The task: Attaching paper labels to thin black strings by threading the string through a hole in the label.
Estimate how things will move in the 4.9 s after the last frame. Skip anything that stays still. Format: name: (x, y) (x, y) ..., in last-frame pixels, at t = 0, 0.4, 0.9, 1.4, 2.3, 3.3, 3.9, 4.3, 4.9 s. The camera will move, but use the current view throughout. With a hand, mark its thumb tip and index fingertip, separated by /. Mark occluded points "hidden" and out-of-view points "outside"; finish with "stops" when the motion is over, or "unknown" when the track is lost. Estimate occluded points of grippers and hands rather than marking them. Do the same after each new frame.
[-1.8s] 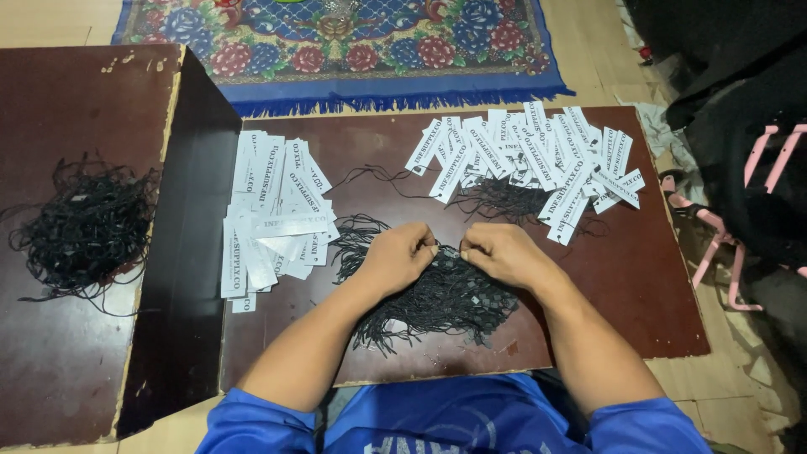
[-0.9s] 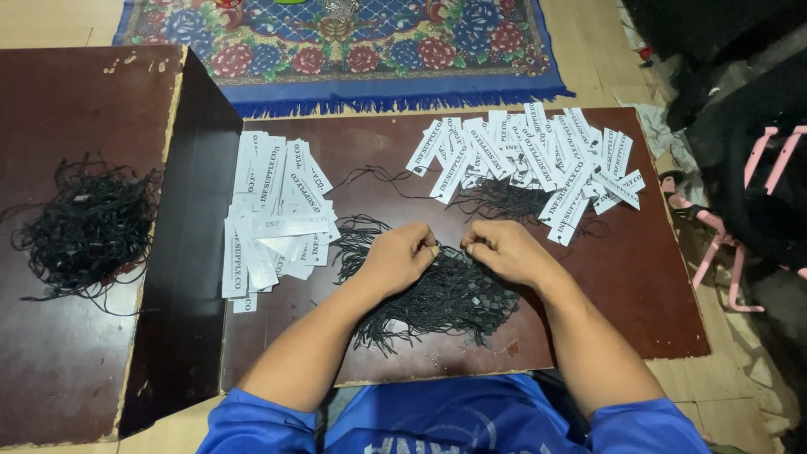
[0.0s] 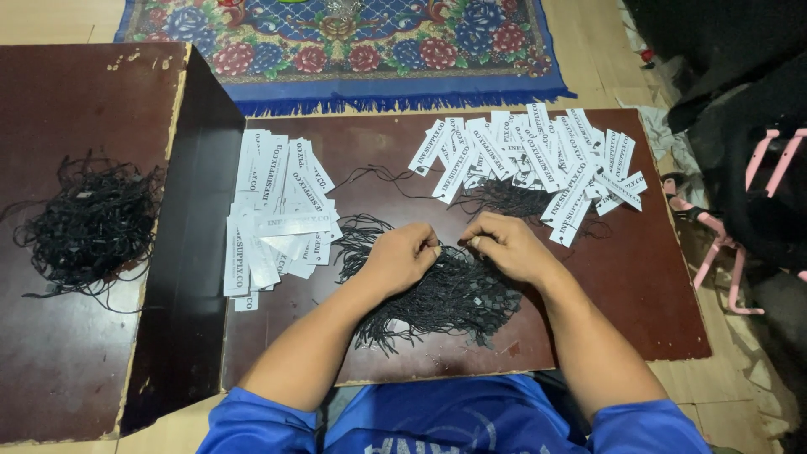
thin black string: (451, 245) (452, 244) (453, 243) (452, 243) (447, 243) (448, 244) (446, 255) (463, 231) (448, 225)
left hand: (435, 251)/(431, 250) (435, 251)/(432, 250) (436, 251)/(432, 248) (435, 252)/(432, 249) (430, 246)/(430, 244) (437, 246)/(435, 241) (460, 273)/(468, 234) (438, 245)/(440, 245) (412, 219)/(408, 224)
right hand: (473, 239)/(464, 239) (472, 240)/(465, 234) (471, 234)/(466, 230) (469, 236)/(467, 233) (463, 240)/(461, 239) (465, 235)/(460, 233) (451, 252)/(444, 249) (490, 216)/(486, 212) (487, 214)/(483, 218)

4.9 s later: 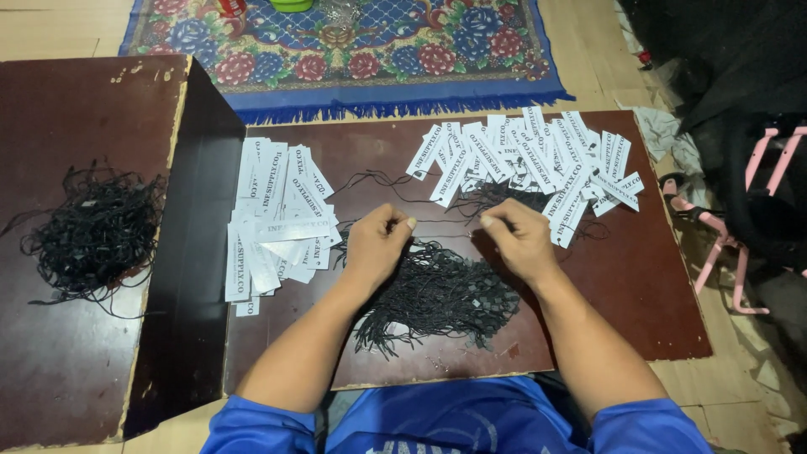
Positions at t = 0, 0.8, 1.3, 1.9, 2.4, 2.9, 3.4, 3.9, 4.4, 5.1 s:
white printed paper label: (274, 182) (274, 182) (274, 182) (274, 182) (274, 182) (274, 182) (274, 182) (274, 177) (275, 171) (416, 220)
thin black string: (445, 228) (447, 256) (445, 243) (451, 256) (443, 253) (446, 250) (445, 251) (444, 251) (444, 252) (453, 242)
left hand: (410, 222)/(406, 228) (445, 255)/(444, 255) (431, 241)/(431, 239) (443, 255)/(449, 226) (416, 222)/(414, 193) (278, 195)/(262, 197) (280, 193)/(261, 195) (283, 196)/(264, 195) (264, 182)/(265, 190) (397, 221)/(402, 207)
right hand: (484, 216)/(479, 220) (446, 268)/(442, 255) (459, 238)/(457, 245) (437, 267)/(436, 257) (447, 251)/(447, 255) (449, 247)/(450, 250) (448, 247)/(449, 252) (448, 248)/(449, 253) (448, 247)/(449, 253) (456, 236)/(460, 239)

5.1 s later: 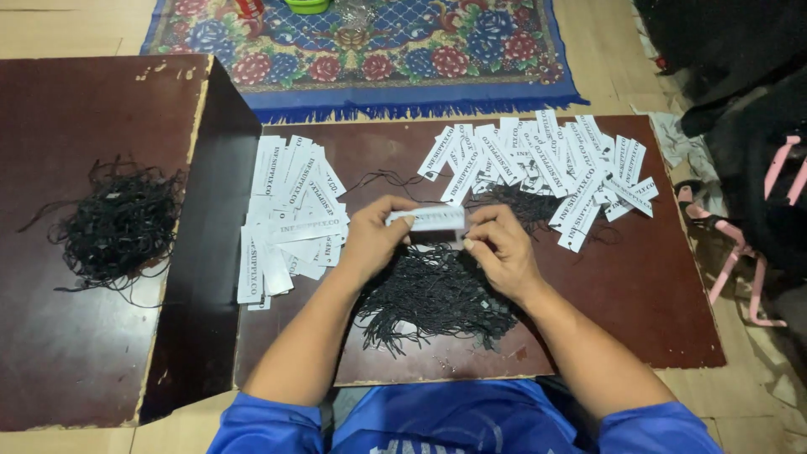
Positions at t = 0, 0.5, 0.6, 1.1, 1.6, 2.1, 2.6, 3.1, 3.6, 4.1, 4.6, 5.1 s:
white printed paper label: (429, 219) (445, 231) (443, 235) (448, 259) (449, 267) (448, 270) (442, 282) (447, 283) (446, 251) (449, 234) (465, 221) (472, 210)
thin black string: (464, 243) (465, 246) (462, 250) (462, 246) (461, 246) (460, 245) (457, 253) (456, 252) (445, 244) (417, 220) (430, 206) (443, 226)
left hand: (409, 221)/(414, 207) (435, 238)/(436, 210) (438, 237)/(441, 210) (452, 244)/(457, 228) (456, 259)/(458, 237) (452, 245)/(460, 237) (451, 248)/(454, 252) (451, 249)/(452, 257) (438, 235)/(442, 243) (404, 213)/(405, 218) (410, 219)/(414, 214) (420, 226)/(411, 230)
right hand: (467, 238)/(470, 241) (466, 240)/(468, 243) (462, 244)/(463, 249) (464, 240)/(466, 247) (463, 242)/(466, 250) (462, 242)/(463, 248) (458, 252)/(458, 257) (462, 254)/(457, 244) (462, 253)/(465, 257) (464, 244)/(473, 251) (470, 234)/(475, 241) (478, 229)/(482, 234)

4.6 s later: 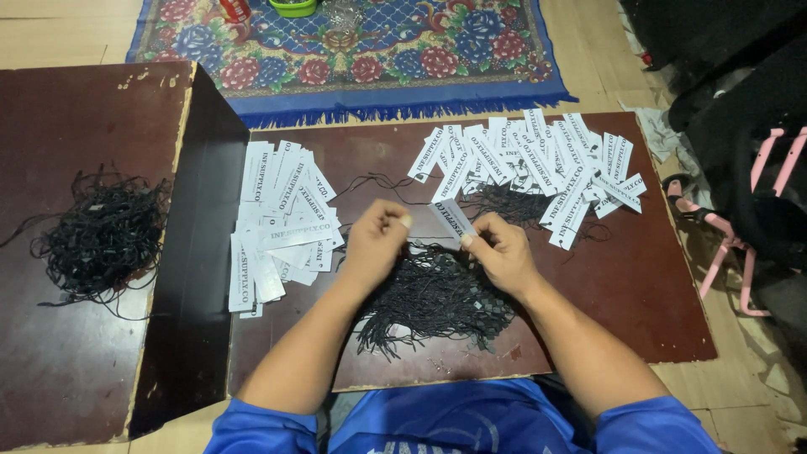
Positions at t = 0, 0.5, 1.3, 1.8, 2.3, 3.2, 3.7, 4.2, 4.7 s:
white printed paper label: (455, 222) (462, 212) (470, 204) (516, 173) (579, 154) (588, 203) (559, 206) stops
thin black string: (421, 208) (435, 228) (439, 233) (460, 226) (487, 222) (536, 238) (536, 238) hidden hidden
thin black string: hidden hidden hidden hidden hidden hidden hidden (422, 243) (448, 249)
left hand: (401, 222)/(405, 216) (412, 229)/(403, 232) (408, 227)/(403, 236) (427, 240)/(423, 242) (435, 250)/(432, 250) (402, 221)/(402, 222) (417, 240)/(417, 237) (419, 245)/(413, 242) (434, 245)/(433, 242)
right hand: (462, 235)/(467, 241) (470, 230)/(474, 235) (472, 229)/(471, 233) (508, 207)/(506, 210) (559, 184)/(560, 189) (583, 183)/(595, 180) (484, 218)/(485, 219) (478, 221)/(478, 225) (462, 243)/(460, 235)

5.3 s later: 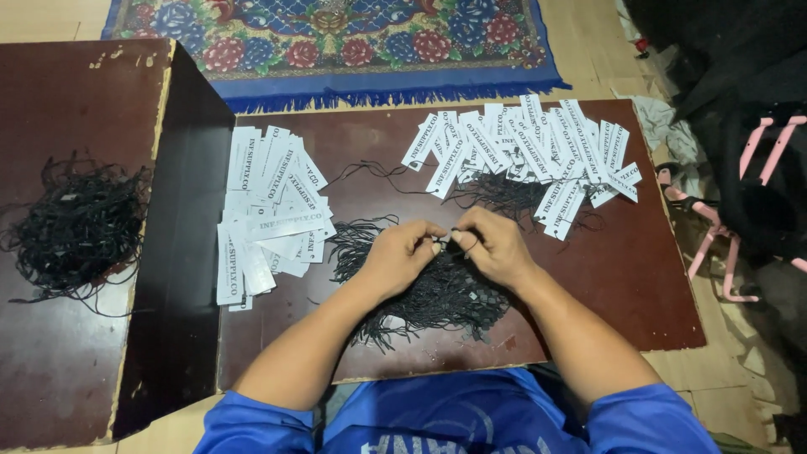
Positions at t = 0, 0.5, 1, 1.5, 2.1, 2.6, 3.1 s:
left hand: (434, 248)/(441, 238) (446, 245)/(446, 236) (429, 228)/(425, 232) (450, 262)/(445, 215) (448, 250)/(447, 228) (446, 249)/(444, 242) (437, 239)/(434, 249)
right hand: (455, 233)/(456, 233) (447, 239)/(444, 242) (457, 235)/(452, 227) (458, 232)/(451, 237) (462, 225)/(458, 230) (447, 246)/(444, 250) (437, 254)/(436, 224)

